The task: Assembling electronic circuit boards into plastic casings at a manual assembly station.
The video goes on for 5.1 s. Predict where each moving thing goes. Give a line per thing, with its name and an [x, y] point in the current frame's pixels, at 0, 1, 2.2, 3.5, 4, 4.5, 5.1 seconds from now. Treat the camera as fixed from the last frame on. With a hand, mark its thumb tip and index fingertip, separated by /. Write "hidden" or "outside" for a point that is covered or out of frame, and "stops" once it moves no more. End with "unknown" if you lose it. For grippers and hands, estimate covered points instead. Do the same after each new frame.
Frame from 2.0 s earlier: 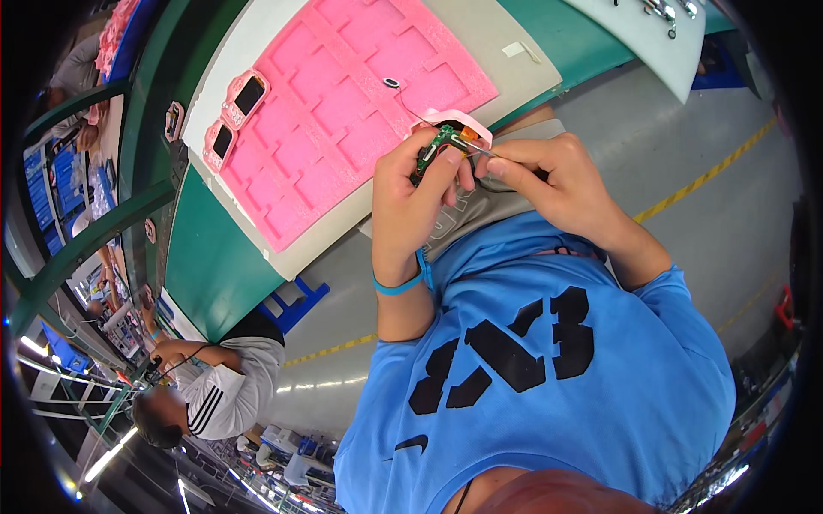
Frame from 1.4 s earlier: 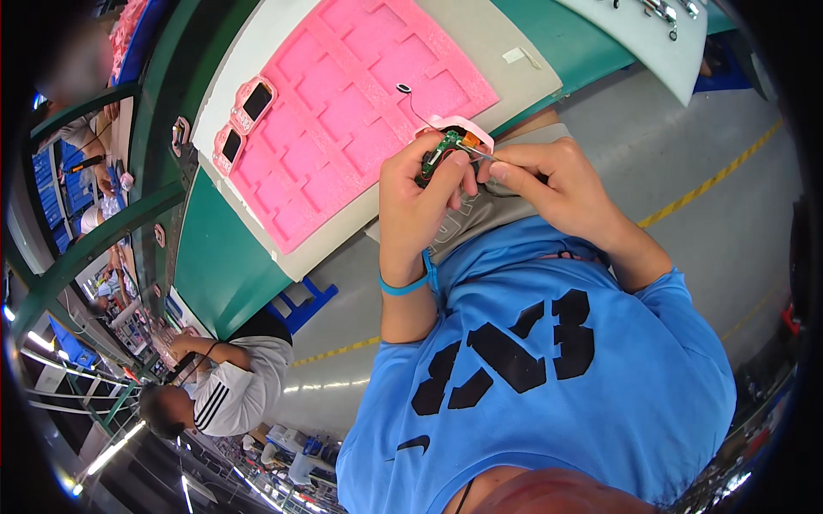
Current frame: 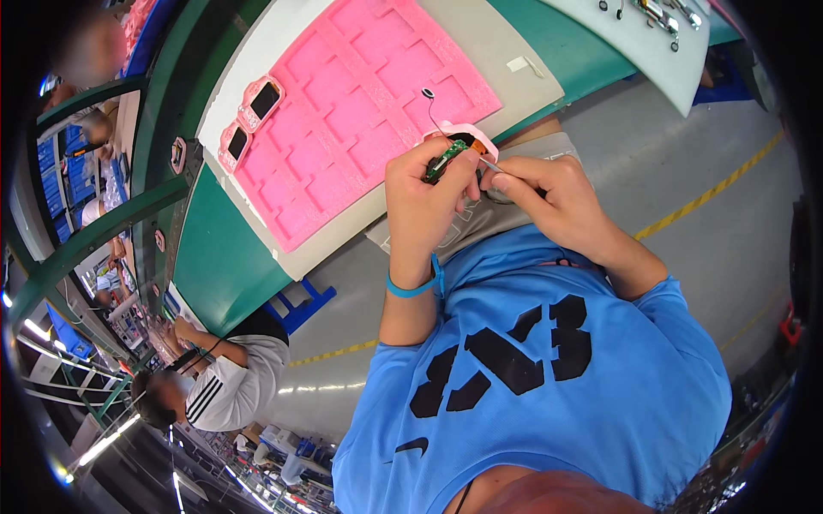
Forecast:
metal tweezers: [498, 168] [486, 116] [481, 109] [697, 48] [698, 17] hidden [640, 82]
pink casing with screen: [468, 141] [414, 146] [390, 163] [185, 113] stops
green circuit board with battery: [445, 159] [418, 152] [388, 168] [185, 113] stops
pink casing with screen: [262, 100] [262, 100] [262, 100] [262, 100] [270, 107] [417, 120] [416, 129]
green circuit board with battery: hidden [677, 2] [677, 2] [677, 2] [677, 2] hidden [513, 190]
left hand: [469, 159]/[478, 159] [476, 145]/[421, 100] [472, 140]/[429, 115] [242, 112]/[229, 97] [279, 135]/[275, 128] [424, 162]/[417, 146] [507, 218]/[503, 184]
right hand: [504, 183]/[497, 187] [498, 119]/[464, 96] [492, 113]/[459, 93] [681, 47]/[681, 35] [692, 21]/[697, 15] unknown

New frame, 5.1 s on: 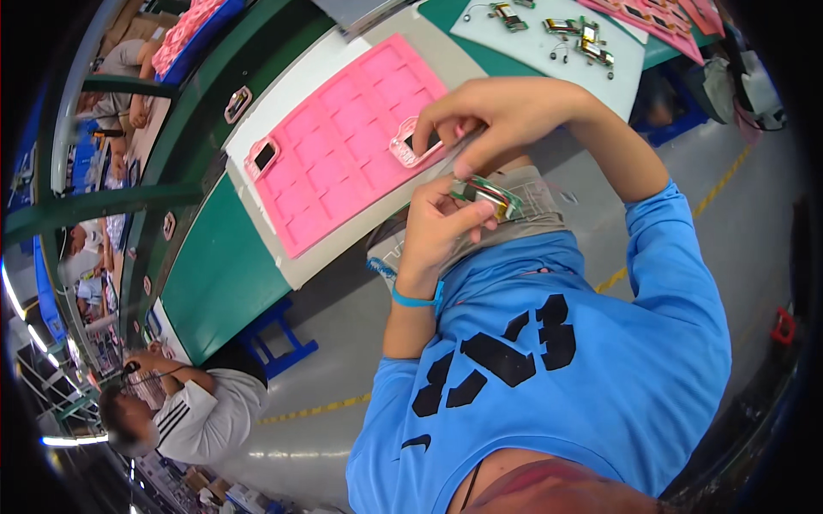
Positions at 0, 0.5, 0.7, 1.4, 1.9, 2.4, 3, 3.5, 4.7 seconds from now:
metal tweezers: [578, 102] [488, 189] [492, 149] [474, 134] [443, 147] [439, 153] [443, 157] [451, 172] [483, 138]
green circuit board with battery: [489, 197] [454, 221] [432, 207] [405, 147] [389, 161] [390, 164] [381, 175] [416, 197] [435, 164]
left hand: [485, 212]/[480, 188] [472, 219]/[463, 208] [454, 198]/[456, 206] [433, 131]/[418, 133] [420, 142]/[407, 131] [419, 144]/[406, 132] [410, 157]/[403, 142] [418, 176]/[424, 165] [425, 135]/[434, 136]
right hand: [464, 157]/[441, 143] [477, 209]/[475, 210] [491, 166]/[479, 179] [483, 137]/[480, 169] [454, 154]/[461, 181] [450, 160]/[458, 186] [450, 164]/[457, 191] [461, 181]/[467, 197] [484, 165]/[473, 166]

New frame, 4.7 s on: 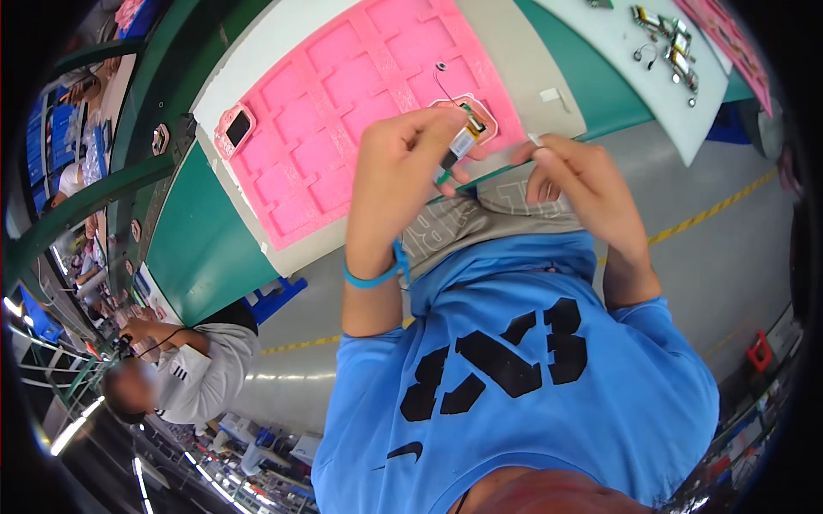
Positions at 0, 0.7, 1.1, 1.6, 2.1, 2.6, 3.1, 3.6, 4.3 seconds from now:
metal tweezers: [536, 141] [469, 135] [467, 123] [489, 108] [524, 122] [515, 126] [507, 130] [500, 133] [504, 127]
pink casing with screen: [471, 123] [454, 126] [448, 124] outside [224, 38] stops
green circuit board with battery: [460, 141] [448, 136] [444, 125] outside [224, 38] stops
pink casing with screen: [235, 128] [235, 128] [235, 128] [235, 128] [235, 128] [233, 144] [253, 30] [461, 170] [460, 144]
green circuit board with battery: outside outside outside outside outside outside [485, 3] [378, 233] [416, 169]
left hand: [462, 127]/[472, 124] [450, 164]/[417, 116] [453, 158]/[418, 124] [252, 35]/[245, 36] outside outside [479, 11]/outside [389, 203]/[390, 207] [432, 164]/[427, 148]
right hand: [530, 178]/[515, 174] [483, 140]/[453, 119] [472, 135]/[450, 103] [495, 119]/[481, 105] [517, 134]/[505, 135] [243, 108]/[250, 93] outside [493, 145]/[500, 142] [496, 172]/[473, 115]

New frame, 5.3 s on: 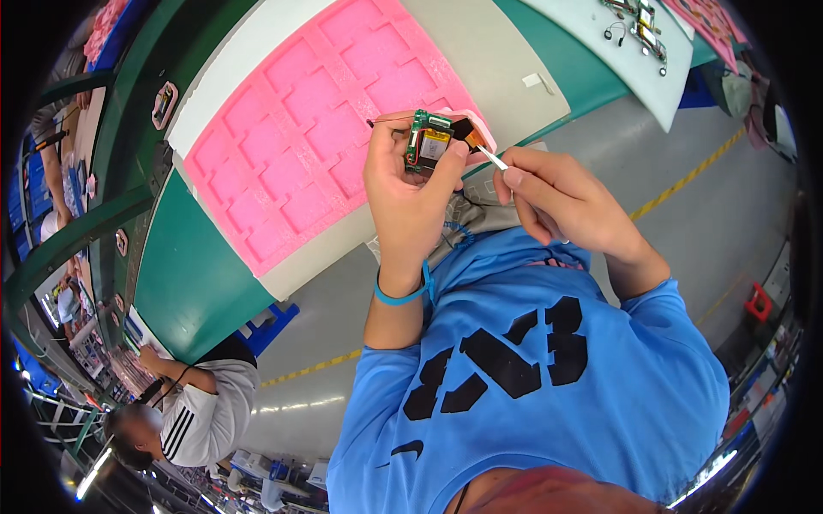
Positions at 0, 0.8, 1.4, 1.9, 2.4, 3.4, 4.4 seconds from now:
metal tweezers: [496, 161] [485, 163] [490, 172] [491, 172] [491, 171] [494, 168] [467, 122]
pink casing with screen: [465, 135] [465, 135] [458, 150] [466, 150] [468, 150] [470, 140] [460, 163]
green circuit board with battery: [430, 141] [428, 145] [442, 174] [444, 175] [444, 174] [451, 160] [443, 133]
left hand: [459, 146]/[422, 121] [456, 154]/[424, 125] [454, 178]/[449, 157] [458, 173]/[454, 153] [463, 174]/[457, 156] [466, 153]/[458, 137] [439, 160]/[422, 119]
right hand: [512, 173]/[508, 206] [497, 175]/[496, 205] [502, 189]/[498, 202] [505, 188]/[501, 203] [503, 190]/[498, 201] [503, 191]/[496, 196] [475, 141]/[438, 112]

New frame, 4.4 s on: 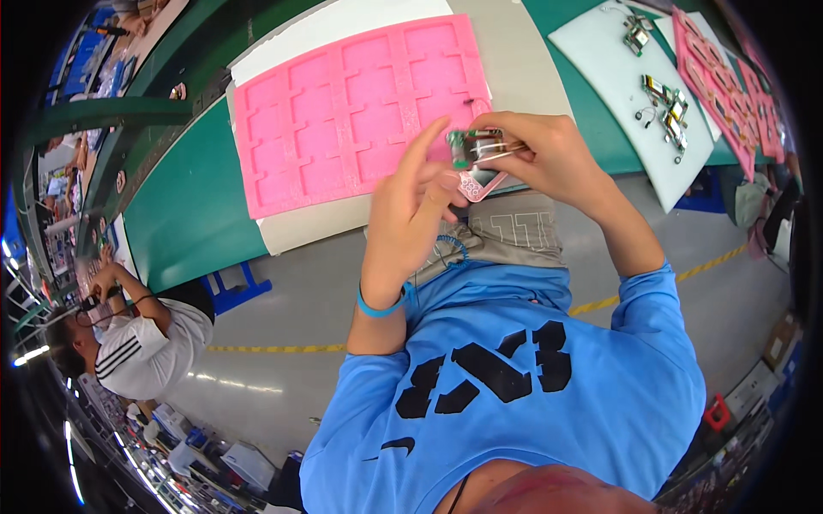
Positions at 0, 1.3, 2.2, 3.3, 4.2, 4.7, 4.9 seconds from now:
metal tweezers: [496, 150] outside hidden [746, 171] [772, 192] [547, 134] [673, 100]
pink casing with screen: [481, 177] [328, 0] [228, 52] stops
green circuit board with battery: [476, 148] [324, 1] [228, 52] stops
pink foam tray: [358, 113] [358, 113] outside hidden hidden hidden hidden
pink foam tray: [715, 90] [715, 90] [715, 90] [710, 95] [678, 63] [401, 113] [416, 114]
left hand: [465, 167]/[459, 135] [425, 197]/[401, 163] [378, 195]/[367, 175] [696, 61]/[686, 44] outside [267, 176]/[278, 168] [254, 177]/[261, 167]
right hand: [497, 169]/[475, 133] [372, 14]/outside unknown

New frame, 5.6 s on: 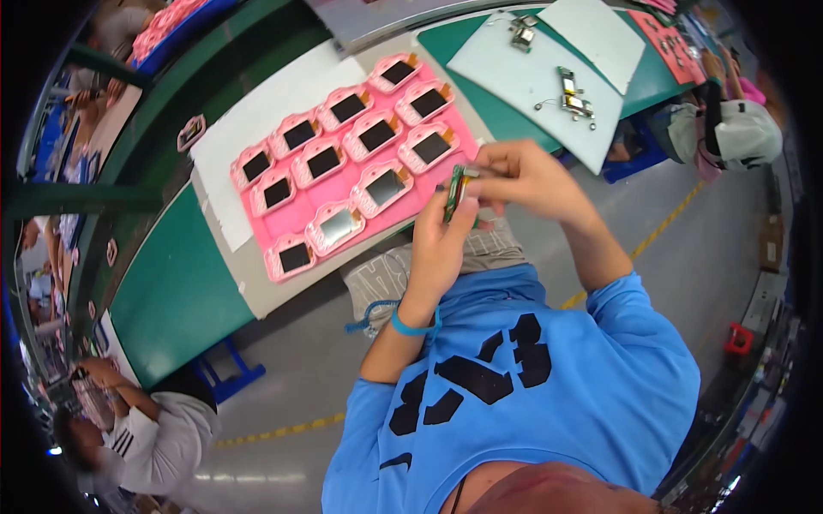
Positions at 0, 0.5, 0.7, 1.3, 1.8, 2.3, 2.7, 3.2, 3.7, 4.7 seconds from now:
metal tweezers: [486, 172] [492, 136] [461, 151] [481, 158] [499, 165] [488, 173] [482, 179] [484, 181] [484, 194] [487, 199]
green circuit board with battery: [458, 194] [392, 196] [409, 169] [431, 147] [440, 153] [439, 152] [444, 152] [445, 158] [454, 179] [456, 185]
pink casing with screen: [428, 146] [428, 146] [432, 146] [454, 150] [468, 155] [479, 147] [479, 147] [479, 147] [479, 147] [480, 156]
left hand: [477, 204]/[475, 180] [417, 186]/[419, 193] [431, 170]/[429, 177] [457, 152]/[449, 144] [462, 154]/[452, 147] [466, 156]/[458, 147] [468, 157]/[459, 147] [461, 168]/[458, 161] [463, 177]/[459, 173] [467, 188]/[464, 181]
right hand: [472, 191]/[474, 190] [480, 153]/[467, 128] [460, 167]/[446, 141] [469, 177]/[459, 143] [471, 181]/[464, 143] [502, 178]/[493, 196] [488, 187]/[481, 205] [491, 192]/[477, 200] [492, 208]/[479, 201] [496, 213]/[485, 211]

